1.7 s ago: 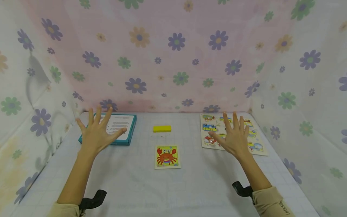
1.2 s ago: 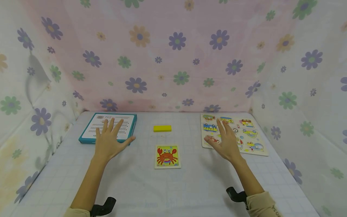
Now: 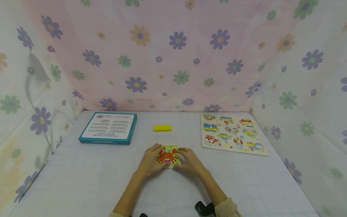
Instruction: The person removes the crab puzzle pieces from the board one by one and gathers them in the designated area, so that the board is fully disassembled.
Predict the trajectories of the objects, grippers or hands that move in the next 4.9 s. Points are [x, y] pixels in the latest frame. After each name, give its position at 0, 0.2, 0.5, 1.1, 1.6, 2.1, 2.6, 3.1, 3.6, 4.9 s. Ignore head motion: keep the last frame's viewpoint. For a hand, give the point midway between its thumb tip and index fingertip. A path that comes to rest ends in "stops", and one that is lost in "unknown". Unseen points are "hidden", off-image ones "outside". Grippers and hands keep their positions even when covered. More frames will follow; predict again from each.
jigsaw piece with crab legs: [175, 162] [175, 162] [175, 162] [175, 162] [175, 162] [175, 162] [175, 162] [175, 162] [176, 161] [183, 161]
right hand: [177, 160] [178, 161] [179, 160] [178, 159] [177, 160] [176, 161] [177, 161] [177, 161] [177, 160] [186, 161]

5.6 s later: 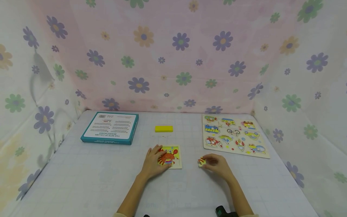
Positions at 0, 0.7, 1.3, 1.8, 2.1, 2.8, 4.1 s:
jigsaw piece with crab legs: [202, 162] [210, 169] [211, 173] stops
right hand: [206, 163] [214, 169] [215, 173] [215, 173] [215, 167] [191, 152] [177, 156]

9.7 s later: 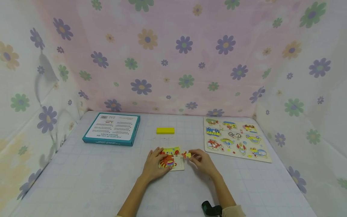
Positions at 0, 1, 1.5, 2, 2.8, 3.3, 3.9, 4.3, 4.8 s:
red and yellow jigsaw piece: [187, 156] [207, 161] [208, 162] [208, 165] [209, 168] stops
right hand: [192, 156] [213, 161] [213, 164] [213, 166] [213, 168] [208, 159] [179, 157] stops

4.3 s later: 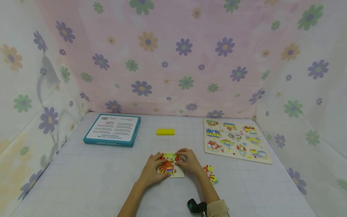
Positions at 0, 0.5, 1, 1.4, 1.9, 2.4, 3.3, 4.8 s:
jigsaw piece with crab claw: [177, 158] [177, 157] [177, 157] [177, 158] [177, 157] [181, 154] [203, 158] [205, 159]
right hand: [178, 159] [178, 158] [178, 158] [178, 158] [179, 157] [184, 154] [207, 159] [214, 169]

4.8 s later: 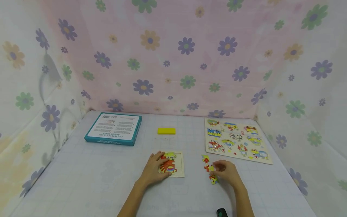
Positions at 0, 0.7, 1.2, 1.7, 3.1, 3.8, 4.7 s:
right hand: [214, 169] [213, 173] [200, 164] [178, 168] [175, 170] stops

